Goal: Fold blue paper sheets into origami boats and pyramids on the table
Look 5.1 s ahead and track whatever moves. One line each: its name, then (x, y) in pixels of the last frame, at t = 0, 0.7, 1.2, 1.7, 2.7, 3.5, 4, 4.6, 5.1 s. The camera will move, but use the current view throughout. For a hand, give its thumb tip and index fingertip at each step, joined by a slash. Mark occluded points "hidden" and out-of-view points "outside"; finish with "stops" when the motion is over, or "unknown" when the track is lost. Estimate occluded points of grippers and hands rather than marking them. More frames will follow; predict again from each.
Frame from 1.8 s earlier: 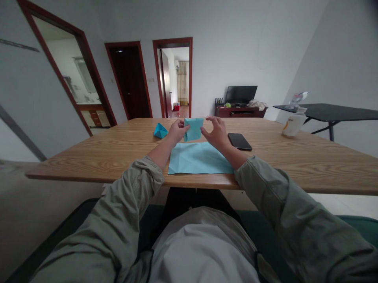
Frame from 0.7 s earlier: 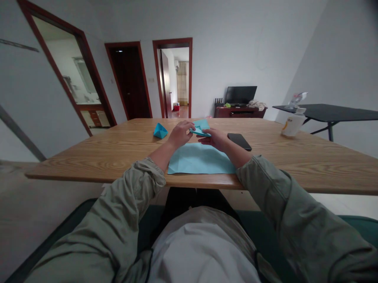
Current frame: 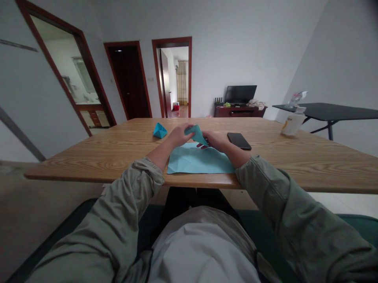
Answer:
left hand: (195, 135)/(196, 127) (196, 133)/(194, 130) (194, 129)/(191, 128) (197, 133)/(194, 128) (193, 123)/(189, 119) (192, 131)/(198, 125) (192, 128)/(195, 124) (195, 137)/(197, 133) (196, 137)/(197, 136)
right hand: (199, 134)/(194, 136) (198, 131)/(197, 132) (201, 127)/(198, 131) (203, 126)/(201, 131) (194, 137)/(196, 122) (203, 133)/(198, 125) (205, 133)/(198, 126) (199, 135)/(198, 136) (197, 136)/(196, 133)

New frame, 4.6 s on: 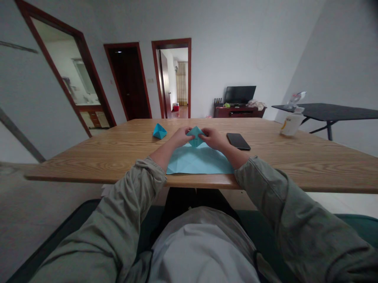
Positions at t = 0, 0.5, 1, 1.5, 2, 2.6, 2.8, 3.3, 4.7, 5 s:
light blue origami boat: (196, 137) (196, 140) (196, 143) (194, 146) (194, 145) (194, 144) (194, 144) (196, 144) (174, 131) (176, 130)
left hand: (195, 138)/(196, 133) (196, 138)/(197, 136) (194, 141)/(195, 139) (188, 144)/(189, 143) (182, 144)/(187, 144) (181, 144)/(186, 144) (181, 144)/(187, 144) (190, 146)/(190, 141) (174, 136)/(171, 133) (179, 132)/(177, 126)
right hand: (198, 136)/(197, 136) (196, 137)/(196, 133) (199, 138)/(199, 138) (202, 141)/(200, 141) (205, 140)/(203, 140) (207, 140)/(204, 141) (207, 140)/(204, 141) (206, 139)/(204, 140) (208, 140)/(210, 136) (206, 144)/(208, 142)

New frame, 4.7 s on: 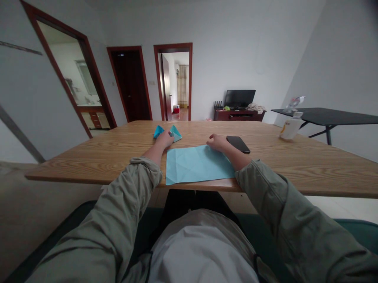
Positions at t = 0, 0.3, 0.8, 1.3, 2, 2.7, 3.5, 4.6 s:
creased light blue paper sheet: (197, 164) (196, 168) (196, 167) (196, 159) (195, 149) (197, 150) (198, 158) (196, 156)
left hand: (174, 139)/(172, 135) (179, 134)/(178, 128) (193, 152)/(194, 148) (188, 146)/(189, 144) (182, 137)/(183, 137) (185, 140)/(186, 133) (193, 138)/(194, 133) (189, 132)/(187, 136)
right hand: (208, 142)/(210, 138) (206, 147)/(208, 145) (206, 143)/(205, 143) (208, 136)/(207, 134) (213, 131)/(215, 133) (221, 120)/(211, 125) (198, 135)/(196, 134) (196, 143)/(203, 148)

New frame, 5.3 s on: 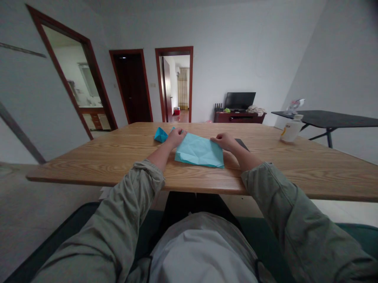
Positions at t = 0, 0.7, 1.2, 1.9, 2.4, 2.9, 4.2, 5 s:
left hand: (187, 131)/(185, 136) (188, 136)/(186, 139) (186, 148)/(187, 145) (185, 149)/(188, 148) (210, 138)/(209, 135) (205, 144)/(205, 146) (181, 162)/(186, 156) (182, 152)/(181, 151)
right hand: (210, 139)/(216, 144) (192, 147)/(193, 144) (184, 164)/(187, 147) (191, 154)/(194, 146) unknown

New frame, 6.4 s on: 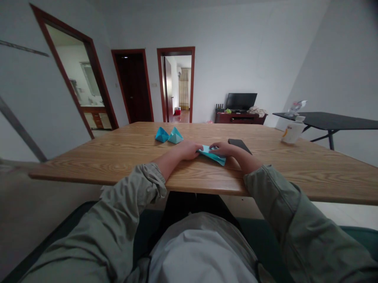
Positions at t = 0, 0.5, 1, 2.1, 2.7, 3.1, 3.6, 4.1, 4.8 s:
creased light blue paper sheet: (210, 154) (212, 149) (209, 146) (198, 128) (202, 146) (204, 155) (198, 156) (199, 154) (202, 154)
left hand: (199, 154)/(201, 151) (201, 147)/(201, 147) (199, 143)/(199, 144) (188, 129)/(189, 126) (187, 139)/(191, 136) (197, 151)/(199, 149) (195, 154)/(198, 151) (188, 153)/(193, 150) (201, 160)/(202, 151)
right hand: (210, 152)/(210, 149) (213, 151)/(210, 151) (212, 151)/(211, 150) (213, 130)/(213, 129) (213, 141)/(208, 138) (211, 151)/(206, 149) (199, 154)/(199, 149) (206, 154)/(203, 149) (209, 152)/(206, 149)

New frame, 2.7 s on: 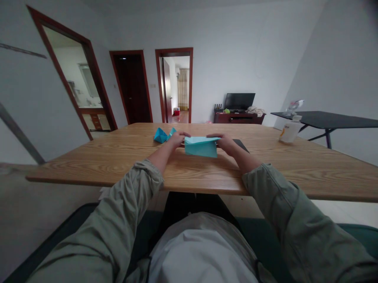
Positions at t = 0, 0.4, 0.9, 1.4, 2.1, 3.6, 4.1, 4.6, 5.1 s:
creased light blue paper sheet: (201, 146) (203, 154) (197, 156) (198, 154) (201, 154) (198, 152) stops
left hand: (186, 139)/(190, 136) (197, 151)/(199, 149) (194, 154)/(198, 151) (187, 153)/(192, 150) (200, 160)/(201, 151) (198, 152)/(196, 150) stops
right hand: (213, 141)/(207, 138) (210, 151)/(205, 149) (198, 154)/(198, 149) (205, 154)/(202, 149) (209, 152)/(205, 149) stops

